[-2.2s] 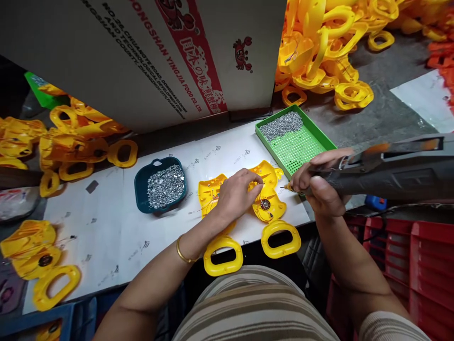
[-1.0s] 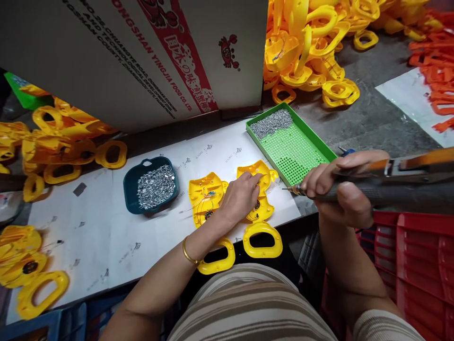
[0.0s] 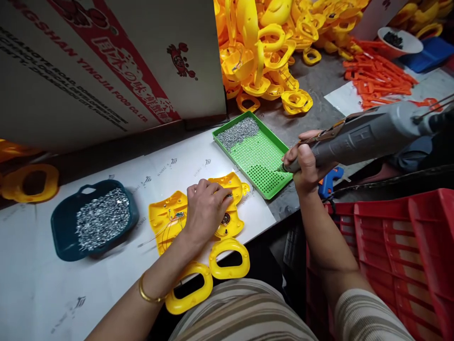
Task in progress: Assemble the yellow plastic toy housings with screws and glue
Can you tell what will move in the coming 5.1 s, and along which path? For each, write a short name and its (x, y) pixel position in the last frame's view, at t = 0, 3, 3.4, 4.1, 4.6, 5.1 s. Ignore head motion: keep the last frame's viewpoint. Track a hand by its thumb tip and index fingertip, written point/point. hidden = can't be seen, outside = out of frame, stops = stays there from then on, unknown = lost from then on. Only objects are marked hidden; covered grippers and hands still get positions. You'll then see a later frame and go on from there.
grey electric screwdriver: (362, 137) hidden (346, 224) (241, 226) (249, 243) (242, 266)
left hand: (230, 195)/(231, 193) (232, 200)/(231, 197) (205, 249)/(195, 223) (118, 232)/(120, 220) (111, 221)/(119, 220) (98, 222)/(102, 219)

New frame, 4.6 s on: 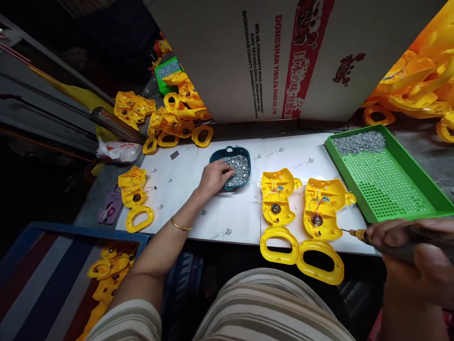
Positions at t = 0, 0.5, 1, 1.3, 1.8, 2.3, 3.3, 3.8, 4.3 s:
grey electric screwdriver: (419, 242) (442, 254) outside outside outside outside hidden hidden hidden
left hand: (235, 171)/(236, 173) (242, 167)/(241, 167) (307, 236)/(312, 219) (308, 237)/(316, 217) (312, 238)/(321, 214) (320, 277)/(327, 250) (326, 276)/(327, 254) (243, 176)/(246, 168) (247, 175)/(250, 170)

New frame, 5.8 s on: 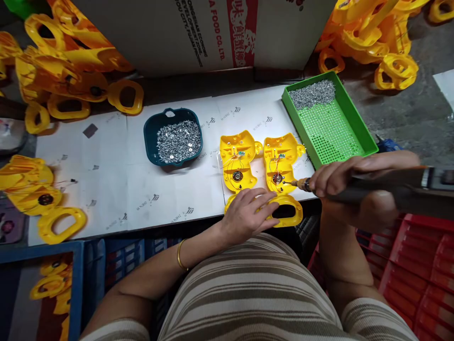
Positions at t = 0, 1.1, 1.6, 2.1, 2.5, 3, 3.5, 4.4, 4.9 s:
grey electric screwdriver: (390, 191) hidden hidden (329, 202) (328, 200) (319, 198) (319, 195) (307, 188) (307, 158)
yellow toy housing with handle: (279, 178) (276, 179) (263, 183) stops
left hand: (278, 220)/(276, 205) (282, 226)/(283, 220) (193, 146)/(195, 135) (189, 140)/(193, 142) (228, 187)/(227, 183) (242, 197)/(242, 193) (246, 198)/(252, 193) (243, 198)/(234, 176) (246, 194)/(222, 163)

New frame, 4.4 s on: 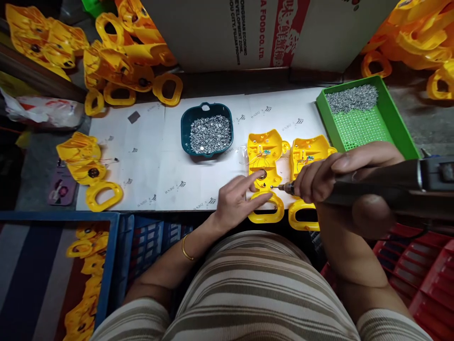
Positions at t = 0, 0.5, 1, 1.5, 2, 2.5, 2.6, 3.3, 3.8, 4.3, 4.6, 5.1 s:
grey electric screwdriver: (383, 188) (366, 159) (362, 155) (353, 157) (347, 155) (361, 152) (356, 147) (358, 177) (381, 183) (371, 183) (369, 182) (353, 158)
left hand: (269, 195)/(263, 172) (270, 192)/(250, 158) (270, 192)/(251, 157) (268, 192)/(249, 158) (270, 191)/(253, 158) (271, 194)/(254, 160) (272, 195)/(252, 158) (217, 131)/(218, 131) (265, 190)/(269, 173) (268, 194)/(271, 172) (271, 196)/(272, 171) (271, 195)/(249, 159)
right hand: (354, 202)/(340, 169) (301, 173)/(302, 152) (295, 169)/(292, 150) (313, 163)/(313, 148) (292, 170)/(295, 158) (294, 176)/(290, 150) (320, 178)/(315, 138) (346, 197)/(327, 168) (372, 202)/(350, 165) (343, 201)/(329, 168) (340, 194)/(330, 168) (293, 179)/(292, 155)

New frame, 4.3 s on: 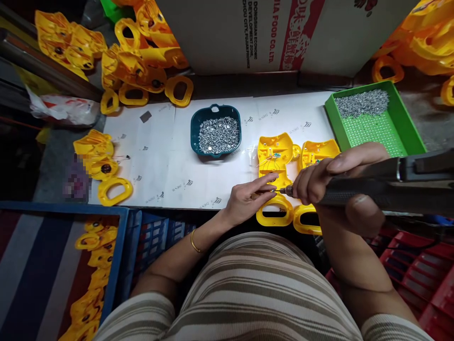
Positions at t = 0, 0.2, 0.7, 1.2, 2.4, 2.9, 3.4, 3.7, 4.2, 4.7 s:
grey electric screwdriver: (387, 188) (385, 187) (366, 162) (358, 157) (384, 188) (376, 189) (365, 161) (352, 150) (354, 144) outside
left hand: (275, 195)/(278, 174) (277, 198)/(279, 173) (277, 197)/(256, 161) (275, 193)/(262, 162) (278, 195)/(281, 192) (280, 197)/(282, 191) (279, 191)/(258, 162) (278, 190)/(260, 164) (272, 187)/(264, 165) (276, 193)/(266, 161)
right hand: (357, 204)/(343, 171) (354, 198)/(344, 171) (304, 181)/(303, 158) (286, 177)/(287, 154) (355, 202)/(341, 174) (348, 206)/(335, 177) (305, 179)/(302, 156) (290, 175)/(288, 152) (277, 177)/(279, 165) outside

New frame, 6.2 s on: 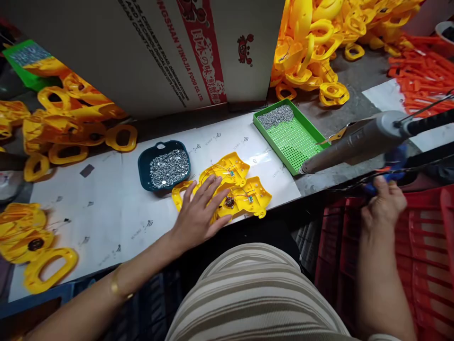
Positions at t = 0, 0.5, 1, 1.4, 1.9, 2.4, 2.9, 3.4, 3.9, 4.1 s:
blue hot glue gun: hidden hidden (314, 208) (309, 208) (309, 209) (309, 209) (319, 197) (285, 167) (278, 167) (278, 167)
left hand: (226, 214)/(228, 191) (267, 211)/(253, 175) (267, 211)/(254, 176) (269, 212)/(254, 176) (268, 211)/(255, 176) (268, 210)/(255, 176) (266, 208)/(250, 172) (247, 180)/(230, 155) stops

